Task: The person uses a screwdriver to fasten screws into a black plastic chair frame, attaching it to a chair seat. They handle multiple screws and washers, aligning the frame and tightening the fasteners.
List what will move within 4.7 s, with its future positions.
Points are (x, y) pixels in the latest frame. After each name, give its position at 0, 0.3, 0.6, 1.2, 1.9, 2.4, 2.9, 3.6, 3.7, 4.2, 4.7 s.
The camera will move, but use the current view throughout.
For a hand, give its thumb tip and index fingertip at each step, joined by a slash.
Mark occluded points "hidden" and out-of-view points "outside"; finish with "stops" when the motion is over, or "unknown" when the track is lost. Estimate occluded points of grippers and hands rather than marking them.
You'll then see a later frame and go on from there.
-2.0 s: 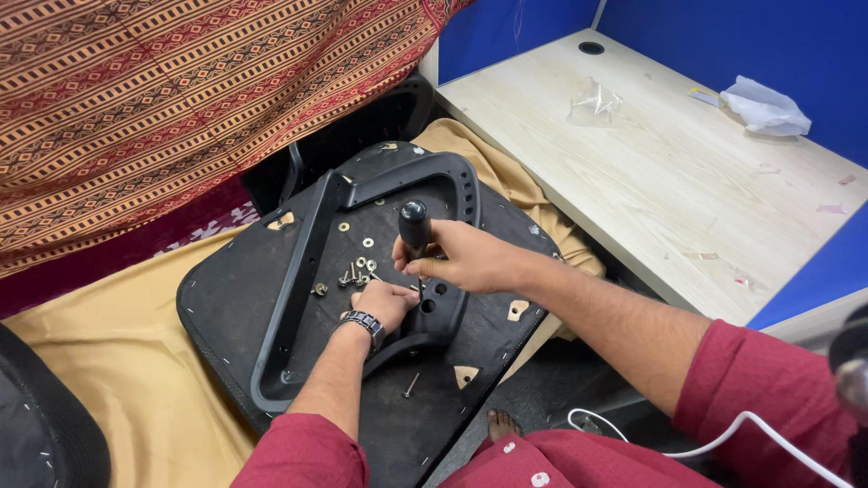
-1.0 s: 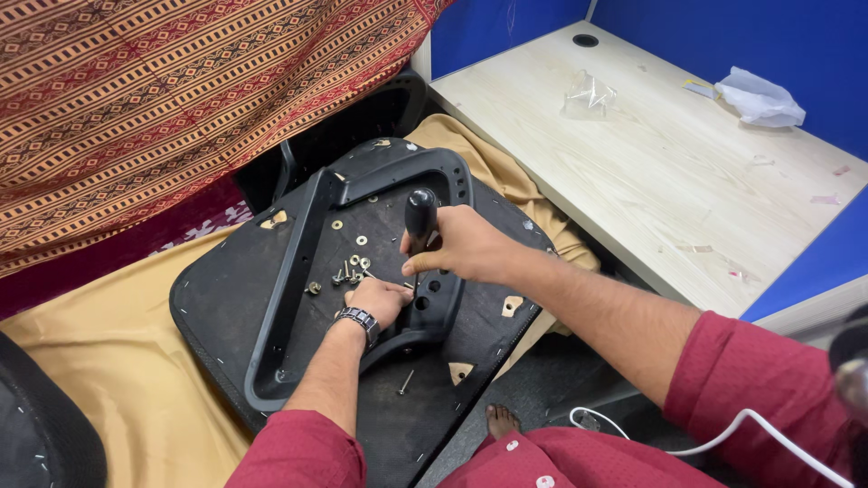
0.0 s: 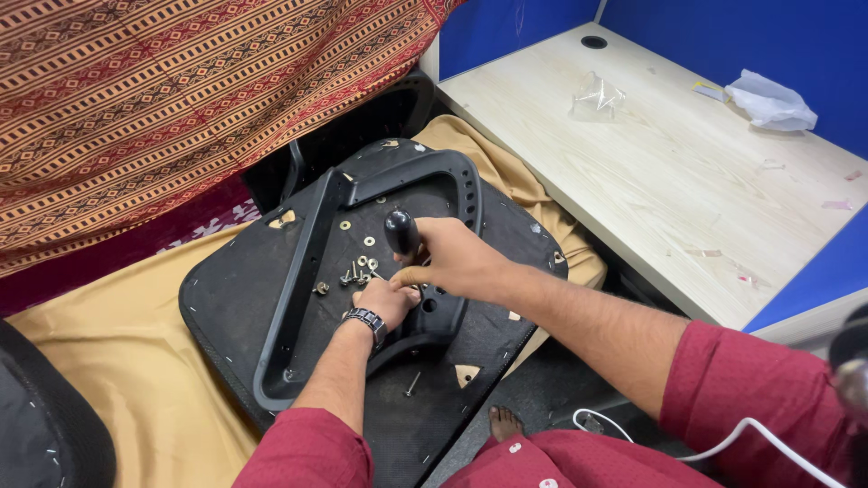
black-handled screwdriver: (406, 244) (392, 253) (391, 258) (414, 239) (394, 245) (410, 231) (402, 242) (411, 235) (404, 240) (413, 235) (430, 223)
right hand: (396, 283)/(403, 258) (399, 285)/(390, 256) (393, 289)/(383, 262) (402, 271)/(396, 253) (402, 278)/(392, 266) (399, 270)/(416, 246) (400, 278)/(399, 257) (410, 276)/(414, 252) (403, 280)/(404, 253) (410, 273)/(406, 262) (408, 251)/(407, 243)

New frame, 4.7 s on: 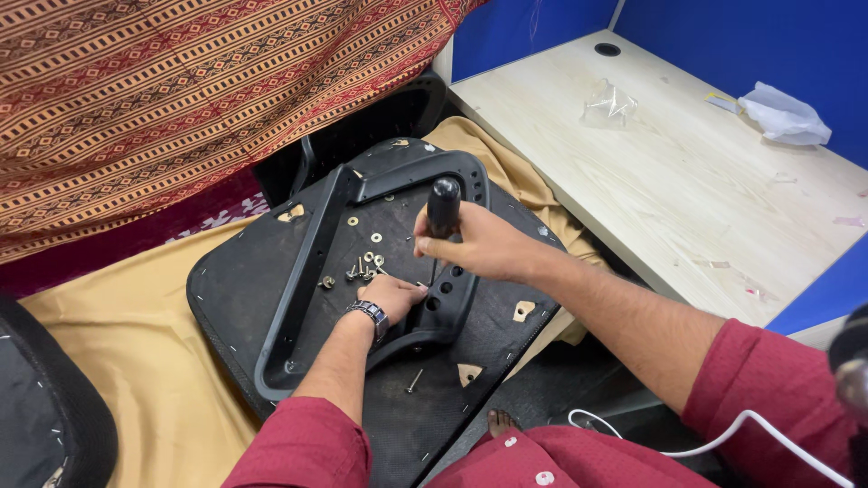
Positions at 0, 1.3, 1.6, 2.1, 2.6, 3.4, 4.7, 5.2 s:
black-handled screwdriver: (441, 220) (498, 251) (486, 253) (380, 246) (254, 304) (229, 342) (38, 356) (26, 373)
black plastic chair armrest frame: (376, 260) (399, 260) (389, 261) (258, 279) (95, 378) (60, 395) (43, 402) (42, 401)
left hand: (425, 290)/(422, 290) (308, 352)/(257, 330) (282, 356)/(266, 346) (109, 406)/(100, 390) outside outside (67, 481)/(92, 458) (89, 446)/(92, 432)
right hand: (418, 247)/(417, 239) (464, 262)/(494, 275) (461, 265)/(480, 277) (348, 264)/(364, 260) (217, 329)/(231, 315) (192, 346)/(202, 358) (15, 390)/(27, 370) (12, 417)/(22, 390)

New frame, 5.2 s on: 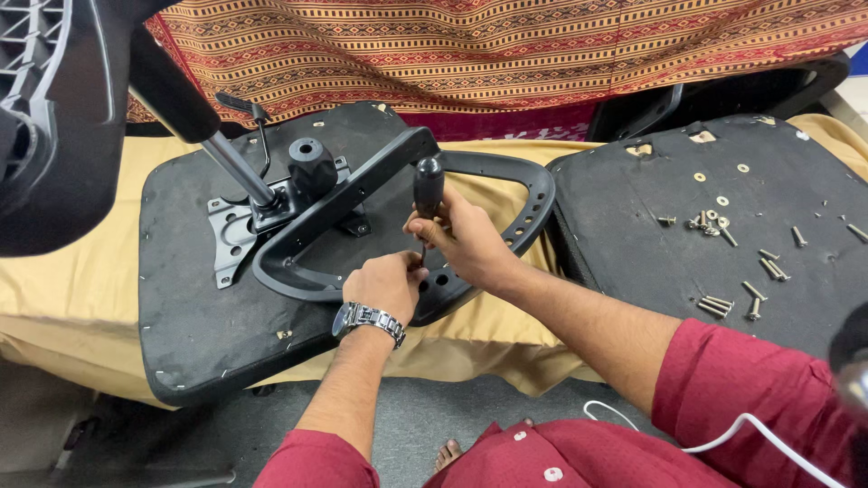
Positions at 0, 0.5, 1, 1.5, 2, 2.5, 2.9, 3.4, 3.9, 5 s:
black-handled screwdriver: (427, 199) (415, 208) (418, 213) (418, 219) (417, 217) (419, 215) (429, 212) (555, 232) (610, 283) (658, 298)
black plastic chair armrest frame: (410, 225) (410, 223) (405, 226) (407, 226) (407, 227) (406, 226) (408, 228) (401, 237) (443, 236) (498, 209)
left hand: (422, 268)/(421, 261) (427, 259)/(422, 259) (428, 259)/(419, 264) (432, 256)/(413, 270) (425, 263)/(422, 260) (428, 257)/(417, 261) (426, 259)/(416, 269) (484, 320)/(452, 258) (492, 311)/(505, 276) (557, 315)/(572, 290)
right hand: (412, 223)/(419, 209) (413, 239)/(410, 219) (413, 246)/(400, 224) (413, 253)/(404, 239) (415, 255)/(402, 231) (417, 256)/(412, 235) (412, 260)/(438, 228) (525, 241)/(521, 227) (587, 258)/(589, 275) (627, 281)/(644, 280)

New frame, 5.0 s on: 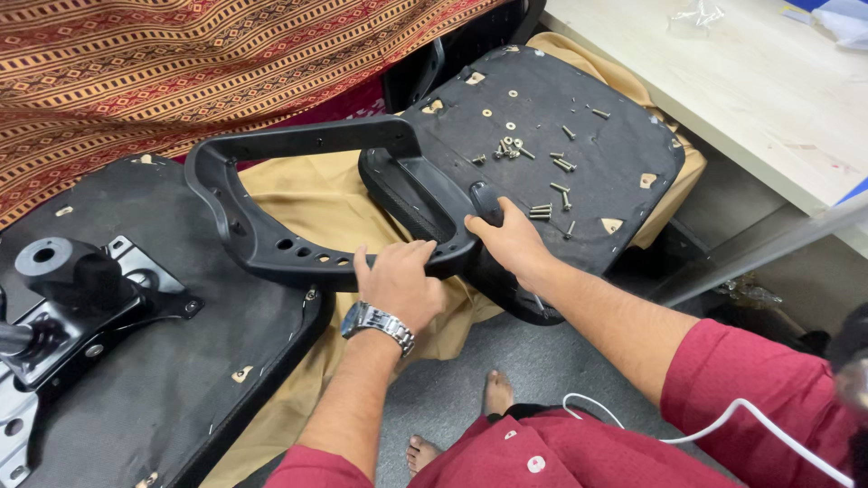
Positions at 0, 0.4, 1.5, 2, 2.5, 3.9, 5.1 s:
black-handled screwdriver: (495, 220) (499, 213) (526, 125) (472, 146) (446, 203) (454, 222) (478, 143)
black plastic chair armrest frame: (325, 203) (315, 215) (311, 205) (311, 199) (305, 213) stops
left hand: (425, 275)/(429, 246) (468, 254)/(434, 261) (459, 232)/(417, 256) (473, 235)/(425, 244) (467, 244)/(444, 250) (449, 252)/(447, 254) (451, 256)/(449, 254)
right hand: (467, 217)/(479, 210) (471, 214)/(477, 221) (516, 139)/(523, 133) (465, 171)/(464, 175) (449, 228)/(447, 227) (455, 251)/(453, 239) (466, 133)/(467, 143)

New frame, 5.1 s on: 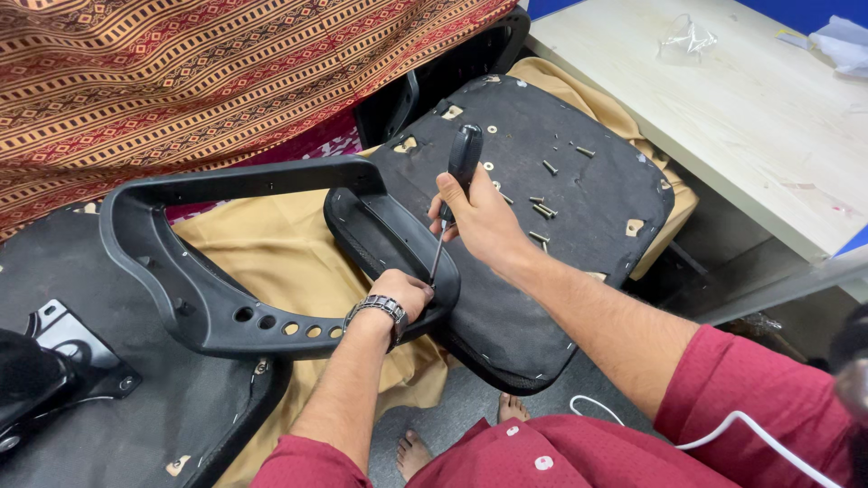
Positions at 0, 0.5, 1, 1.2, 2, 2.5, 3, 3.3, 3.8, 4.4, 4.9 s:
black-handled screwdriver: (456, 183) (459, 183) (436, 192) (413, 200) (411, 208) (419, 215) (433, 214) (446, 214) (435, 209) (439, 203) (430, 210)
right hand: (443, 174)/(445, 182) (445, 173)/(446, 182) (421, 211)/(418, 188) (406, 234)/(397, 216) (413, 244)/(394, 225) (419, 249)/(400, 237) (419, 249)/(406, 236) (416, 253)/(432, 243) (417, 251)/(422, 238) (418, 252)/(416, 222) (415, 252)/(426, 232)

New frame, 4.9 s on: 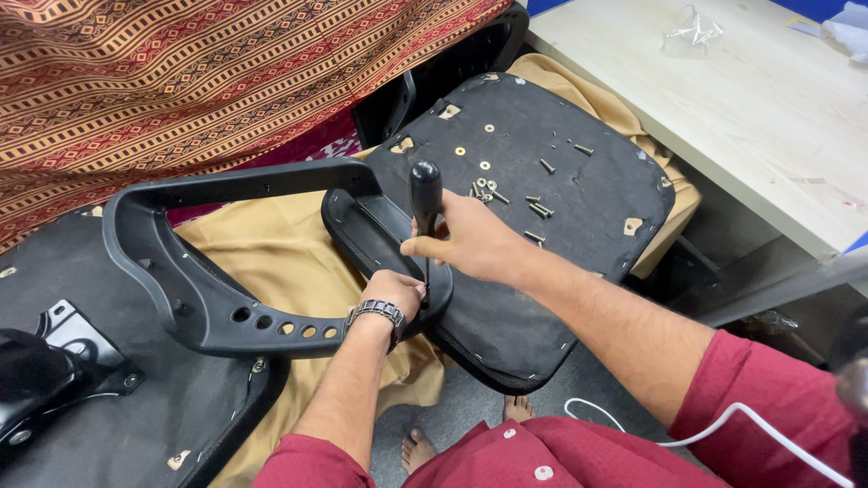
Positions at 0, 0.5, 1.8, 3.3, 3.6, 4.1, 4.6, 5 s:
black-handled screwdriver: (427, 210) (434, 214) (408, 228) (460, 217) (460, 209) (448, 221) (430, 209) (422, 210)
right hand: (412, 253)/(423, 233) (412, 257)/(427, 241) (405, 273)/(408, 237) (421, 255)/(454, 237) (428, 245)/(435, 227) (411, 259)/(441, 241) (418, 249)/(413, 239) (419, 243)/(410, 228)

